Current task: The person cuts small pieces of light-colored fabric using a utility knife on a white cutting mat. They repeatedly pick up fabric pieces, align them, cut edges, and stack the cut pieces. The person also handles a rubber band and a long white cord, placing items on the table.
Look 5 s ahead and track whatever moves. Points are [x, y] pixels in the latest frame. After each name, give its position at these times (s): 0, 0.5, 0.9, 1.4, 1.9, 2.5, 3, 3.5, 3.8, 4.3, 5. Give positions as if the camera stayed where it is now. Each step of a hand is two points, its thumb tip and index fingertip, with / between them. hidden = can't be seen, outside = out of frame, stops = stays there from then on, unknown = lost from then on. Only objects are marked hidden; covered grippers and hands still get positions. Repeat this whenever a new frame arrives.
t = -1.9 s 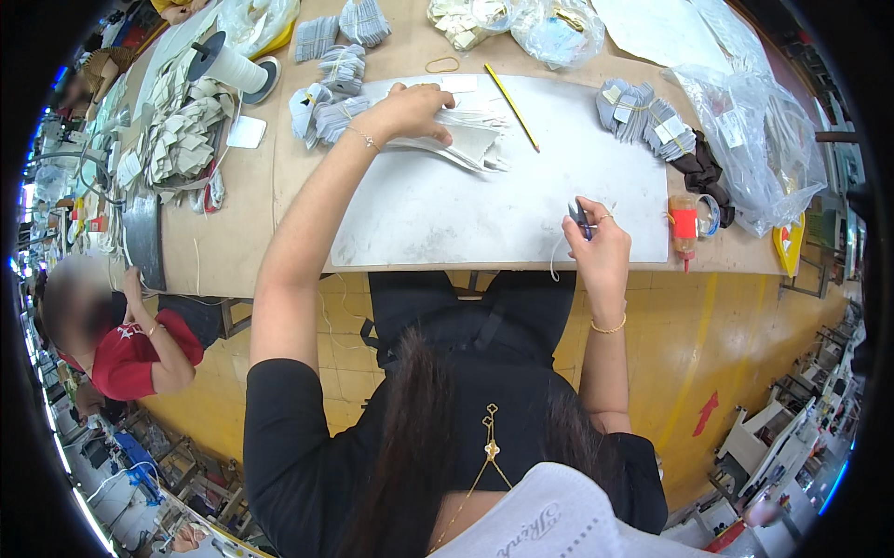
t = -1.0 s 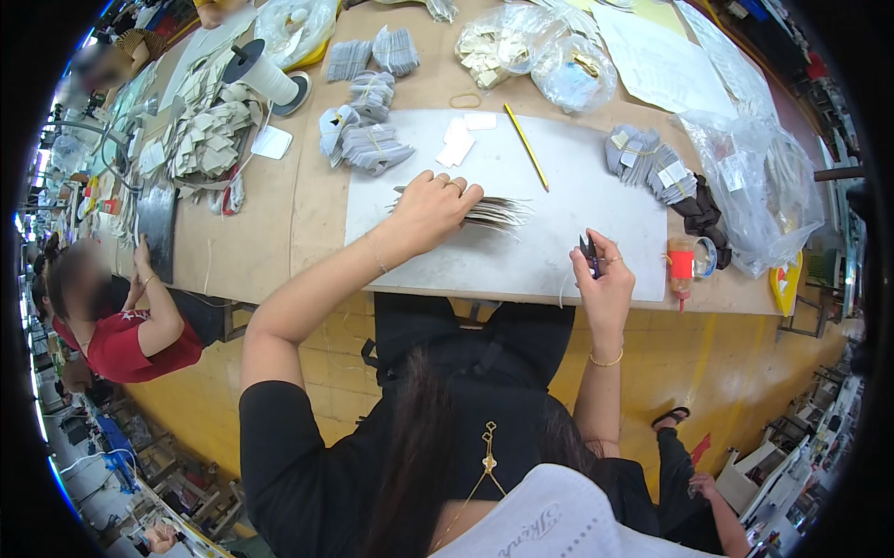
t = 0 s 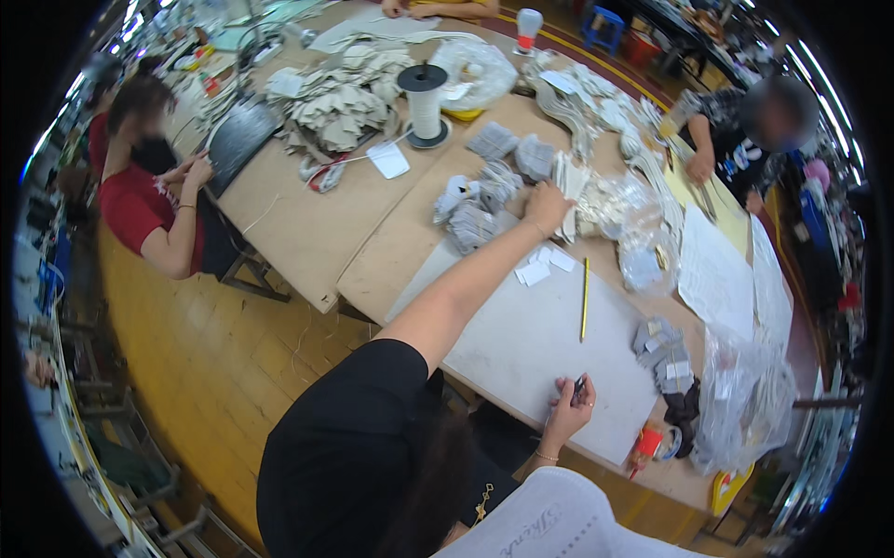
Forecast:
dark metal thread snips: [578, 391] [540, 344] [478, 287] [486, 295] [489, 300] [487, 297] [487, 294] [490, 299] [487, 300] stops
short white cord: [542, 381] [530, 344] [520, 315] stops
white printed paper tag: [285, 84] [285, 84] [285, 84] [285, 84] [292, 87] [264, 91] [289, 172] [283, 168] stops
left hand: [575, 204]/[552, 193] [478, 259]/[493, 245] [357, 189]/[371, 181] [272, 99]/[272, 104] [293, 81]/[280, 82] [258, 95]/[253, 100] [275, 177]/[268, 180] [273, 82]/[269, 95] [290, 76]/[279, 76] [296, 90]/[291, 97] [281, 88]/[284, 114]
right hand: [569, 381]/[583, 375] [527, 337]/[539, 324] [466, 282]/[475, 270] [474, 289]/[483, 277] [476, 296]/[484, 286] [476, 293]/[484, 283] [475, 289]/[483, 277] [477, 295]/[485, 284] [476, 297]/[484, 285] stops

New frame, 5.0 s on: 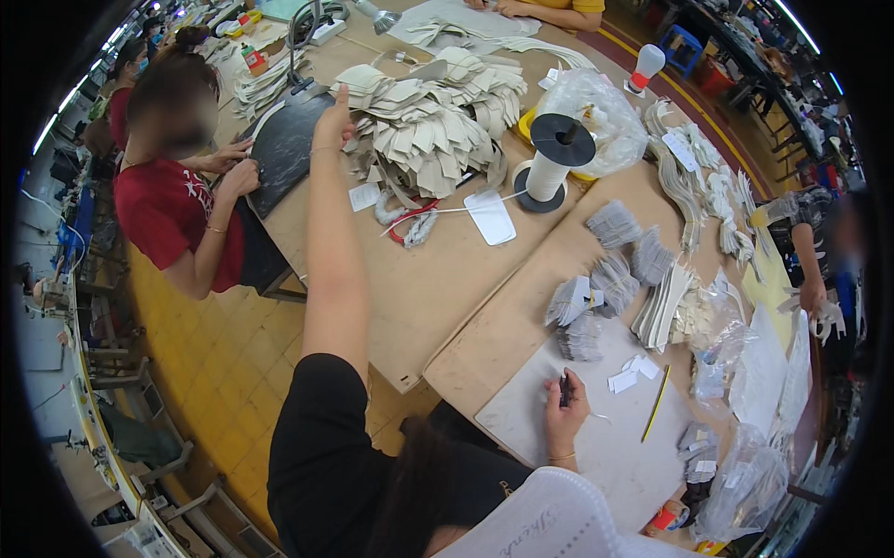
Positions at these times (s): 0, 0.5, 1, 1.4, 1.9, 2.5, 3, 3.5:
dark metal thread snips: [564, 389] [565, 387] [569, 385] [577, 385] [583, 386] [573, 388] stops
left hand: [350, 86]/[350, 116] [395, 74]/[347, 93] [419, 66]/[371, 64] [430, 63]/[401, 50] [438, 61]/[412, 46] [389, 51]/[380, 76] [399, 62]/[382, 76] [395, 59]/[382, 64]
right hand: [553, 385]/[563, 373] [554, 383]/[563, 371] [558, 380]/[568, 368] [566, 377]/[576, 364] [573, 376]/[583, 362] [563, 380]/[572, 367] [560, 384]/[568, 372] [554, 384]/[563, 372]

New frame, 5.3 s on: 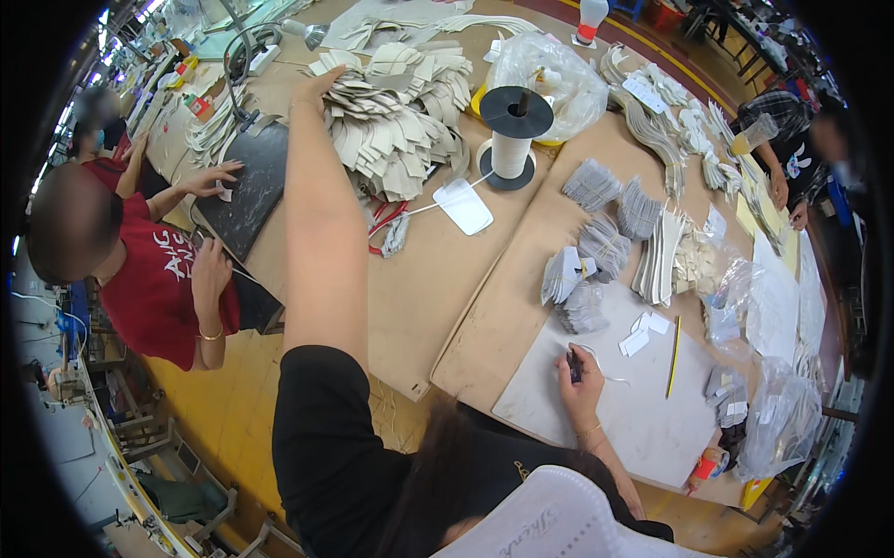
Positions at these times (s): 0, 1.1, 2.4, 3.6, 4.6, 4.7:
dark metal thread snips: [574, 365] [572, 360] [572, 350] [649, 412] stops
large bundle of long cream fabric strips: [356, 86] [338, 68] [351, 270] [447, 398] [435, 369] [434, 371]
yellow rubber band: hidden hidden [352, 235] [452, 381] [460, 417] [471, 415]
left hand: [344, 67]/[339, 82] [330, 70]/[323, 81] [297, 271]/[326, 245] [419, 384]/[446, 344] [360, 350]/[407, 310] [355, 357]/[401, 310]
right hand: [562, 360]/[570, 346] [557, 356]/[567, 342] [566, 341]/[570, 322] [474, 413]/[477, 410] [483, 386]/[495, 362] [490, 385]/[495, 368]

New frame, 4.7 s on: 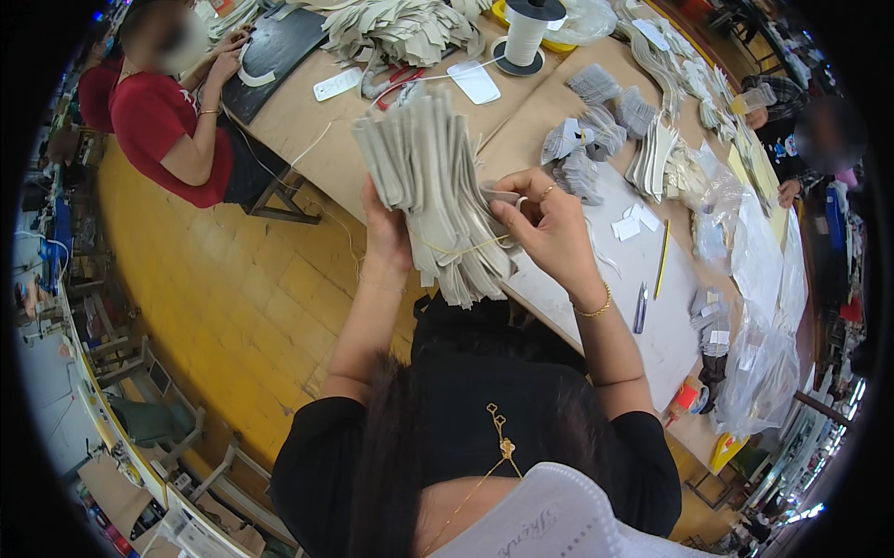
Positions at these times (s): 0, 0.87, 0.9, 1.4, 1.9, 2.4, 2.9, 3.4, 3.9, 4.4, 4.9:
large bundle of long cream fabric strips: [436, 195] [367, 183] [362, 181] [260, 199] [265, 223] [355, 218] [404, 233] [415, 212] [398, 213] [393, 232] [345, 227]
yellow rubber band: [468, 248] [456, 252] [460, 255] [469, 269] hidden hidden hidden hidden [346, 142] stops
single flared cream fabric piece: hidden [407, 134] [391, 127] [423, 144] [458, 166] [496, 191] [499, 198] [498, 201] stops
small stack of short cream fabric pieces: hidden hidden hidden hidden hidden hidden [381, 194] [430, 182] [425, 170] [358, 92] [318, 127]
stack of flared cream fabric pieces: hidden hidden hidden hidden hidden hidden hidden hidden hidden [398, 228] [352, 224]
left hand: [359, 172]/[408, 148] [285, 185]/[315, 148] [276, 186]/[304, 148] [169, 246]/[188, 186] [193, 256]/[209, 203] [276, 214]/[338, 168] [356, 214]/[394, 197] [466, 237]/[403, 184] [448, 224]/[386, 182] [406, 248]/[372, 202] [350, 237]/[328, 218]
right hand: [493, 207]/[498, 193] [494, 251]/[498, 244] [490, 260]/[493, 256] [466, 283]/[481, 281] [342, 130]/[351, 106] [501, 199]/[504, 190] [503, 229]/[509, 211] [442, 202]/[461, 184] [422, 167]/[436, 156] [365, 88]/[366, 82] [320, 126]/[336, 91]

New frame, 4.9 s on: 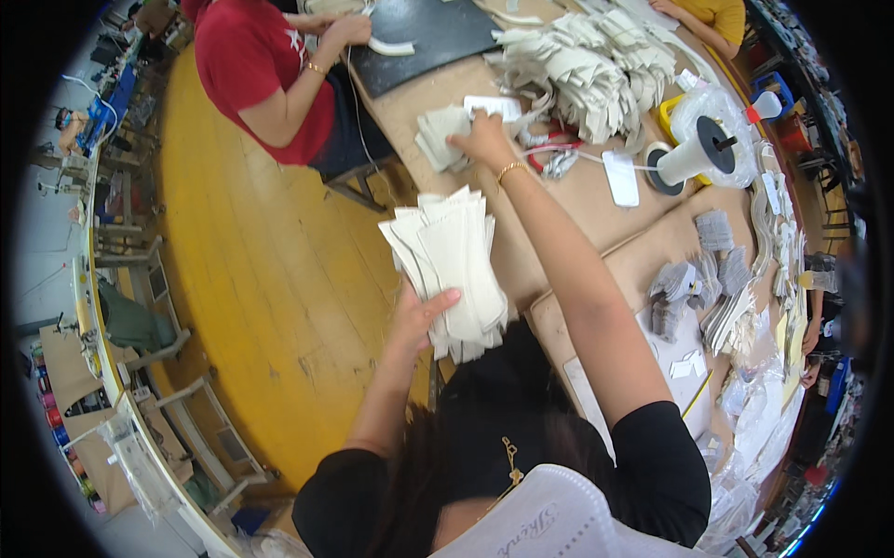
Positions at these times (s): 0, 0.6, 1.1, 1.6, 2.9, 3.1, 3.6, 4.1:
large bundle of long cream fabric strips: [450, 272] [482, 283] [495, 318] [517, 334] [503, 213] [489, 210] [414, 250] [428, 333]
stack of flared cream fabric pieces: [458, 272] [500, 302] [557, 384] [548, 426] [610, 387] [595, 358] [664, 386] [603, 321]
left hand: [457, 291]/[430, 248] [500, 336]/[488, 290] [503, 381]/[536, 360] [509, 393]/[511, 315] [512, 181]/[487, 141] [499, 188]/[467, 149] [438, 247]/[385, 201] [445, 338]/[394, 283]
right hand: [449, 139]/[478, 109] [527, 359]/[556, 244] [583, 373]/[589, 382] [585, 430]/[600, 431] [627, 395]/[638, 344] [601, 358]/[604, 314] [681, 392]/[681, 337] [611, 296]/[604, 253]

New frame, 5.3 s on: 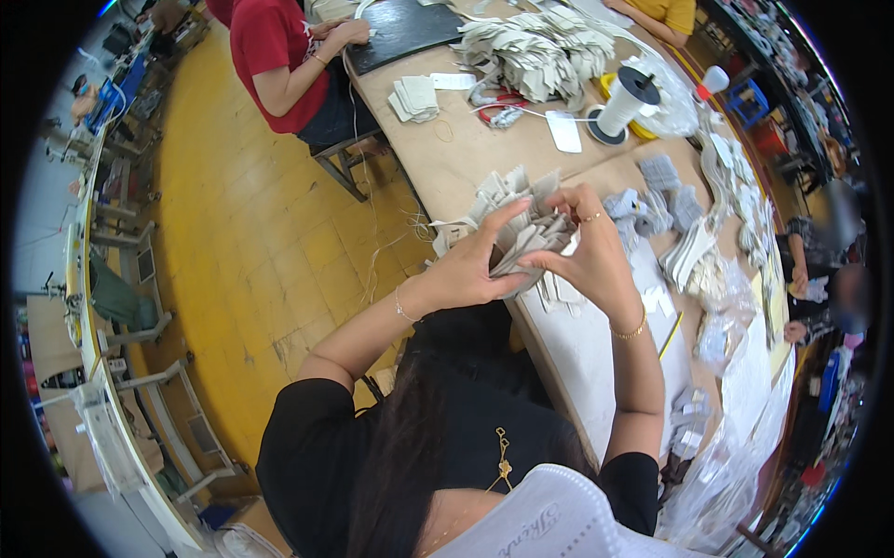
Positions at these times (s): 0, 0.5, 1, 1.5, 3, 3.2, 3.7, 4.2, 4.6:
large bundle of long cream fabric strips: [506, 230] [550, 147] [557, 78] [551, 32] [523, 9] [531, 1] outside outside [655, 6]
bunch of glossy grey fabric strips: hidden hidden [556, 108] [552, 55] [563, 29] [569, 28] [590, 8] [615, 4] [660, 16]
left hand: [521, 282]/[521, 199] [558, 201]/[543, 120] [544, 75]/[544, 69] [557, 68]/[539, 42] [540, 14]/outside outside [580, 8]/outside [616, 2]/outside [650, 40]/[668, 28]
right hand: [519, 264]/[548, 205] [558, 161]/[575, 129] [569, 88]/[583, 66] [555, 48]/[569, 21] [581, 46]/[583, 31] [590, 47]/[592, 32] [627, 27]/[626, 6] [664, 8]/outside [693, 15]/[697, 3]

